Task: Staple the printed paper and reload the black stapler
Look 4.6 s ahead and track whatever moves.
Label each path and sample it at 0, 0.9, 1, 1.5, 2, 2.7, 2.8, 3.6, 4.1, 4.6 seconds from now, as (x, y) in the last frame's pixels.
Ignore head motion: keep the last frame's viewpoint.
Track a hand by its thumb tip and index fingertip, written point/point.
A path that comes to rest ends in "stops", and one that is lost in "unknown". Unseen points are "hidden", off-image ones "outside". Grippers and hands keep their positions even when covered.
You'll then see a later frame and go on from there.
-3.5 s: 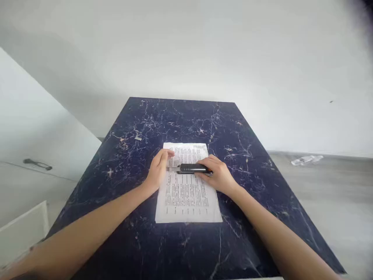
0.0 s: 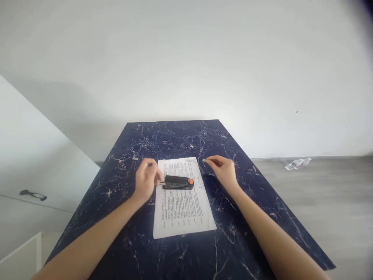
strip of staples: (136, 159) (140, 156) (140, 156) (142, 154) (160, 172) (163, 177) (164, 176) (162, 176) (159, 170) (160, 177)
strip of staples: (205, 160) (218, 160) (216, 160) (214, 160) stops
left hand: (155, 164)/(156, 166) (137, 160)/(141, 157) (138, 159)/(141, 156) (143, 156)/(145, 154) (159, 174)/(163, 170) (164, 180)/(167, 175) (163, 178)/(166, 176) (164, 192)/(168, 191) (160, 173)/(159, 170) (159, 174)/(161, 175)
right hand: (208, 160)/(207, 161) (221, 156)/(220, 158) (219, 157)/(219, 160) (203, 165)/(201, 165) (183, 186)/(177, 175) (186, 184)/(181, 174) stops

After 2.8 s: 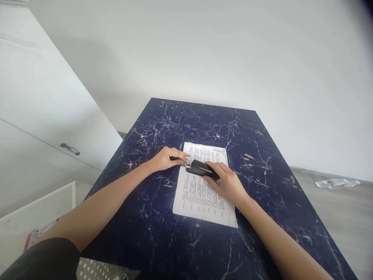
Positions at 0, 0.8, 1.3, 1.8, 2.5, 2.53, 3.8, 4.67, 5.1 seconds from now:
strip of staples: (186, 162) (184, 161) (183, 154) (182, 161) (184, 164) stops
left hand: (185, 163)/(188, 161) (183, 177)/(188, 178) (182, 157)/(181, 153) (181, 158)/(183, 159) (182, 164)/(186, 167) (181, 163)/(186, 166) (185, 166)/(189, 164) stops

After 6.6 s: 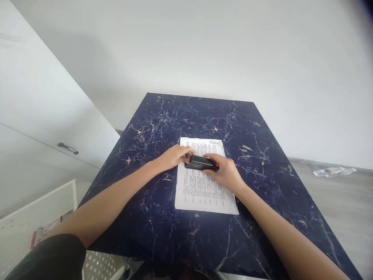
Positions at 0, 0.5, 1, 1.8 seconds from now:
black stapler: (202, 163) (202, 162) (216, 170) (269, 190)
printed paper sheets: (204, 176) (204, 174) (219, 184) (270, 207)
left hand: (188, 158)/(193, 157) (184, 151)/(187, 150) (185, 150)/(186, 149) (186, 155)/(188, 157)
right hand: (206, 168)/(204, 157) (206, 169)/(204, 159) (221, 178)/(221, 172) (262, 189)/(265, 177)

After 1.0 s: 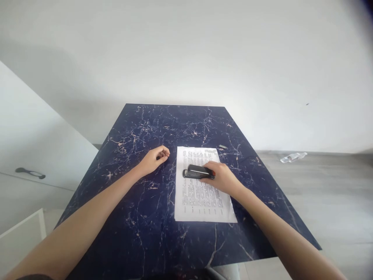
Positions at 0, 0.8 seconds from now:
black stapler: (199, 172) (241, 182)
printed paper sheets: (202, 184) (243, 197)
left hand: (168, 157)/(169, 156) (169, 161)/(172, 163)
right hand: (203, 178)/(203, 173) (235, 182)/(236, 172)

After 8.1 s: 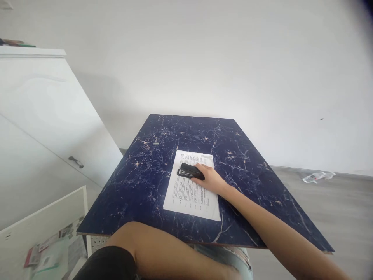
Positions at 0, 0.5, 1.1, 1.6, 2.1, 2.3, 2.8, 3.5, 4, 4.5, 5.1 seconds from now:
black stapler: (191, 172) (191, 165) (222, 157) (221, 156) (219, 155) (219, 155) (219, 155) (216, 154) (214, 155) stops
right hand: (193, 179)/(192, 171) (192, 167)/(191, 162) (224, 157)/(220, 151) (222, 157)/(218, 150) (219, 157)/(215, 150) (216, 157)/(215, 148) (217, 153)/(214, 151) (215, 152)/(211, 151) (214, 154)/(209, 152) (213, 154)/(209, 153) (211, 157)/(208, 154)

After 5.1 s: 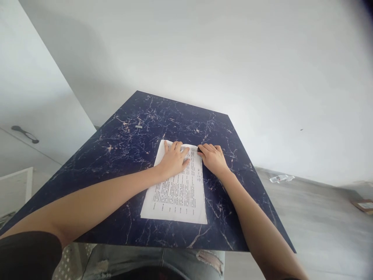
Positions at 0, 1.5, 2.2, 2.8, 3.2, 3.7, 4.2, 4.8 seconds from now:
black stapler: (201, 150) (193, 151) (192, 153) (191, 153) (191, 152) (192, 152) (199, 149) (193, 150)
printed paper sheets: (178, 182) (184, 172) stops
left hand: (188, 159)/(189, 150) (174, 140)/(179, 140) (172, 136)/(179, 140) (173, 136)/(181, 141) (173, 138)/(180, 141) (173, 139)/(180, 141) (172, 135)/(178, 136) (178, 137)/(184, 139)
right hand: (200, 152)/(197, 148) (195, 155)/(196, 150) (204, 152)/(198, 148) (205, 152)/(199, 150) (205, 152)/(201, 150) (201, 149)/(198, 151) (204, 154)/(203, 148) (198, 161)/(191, 157)

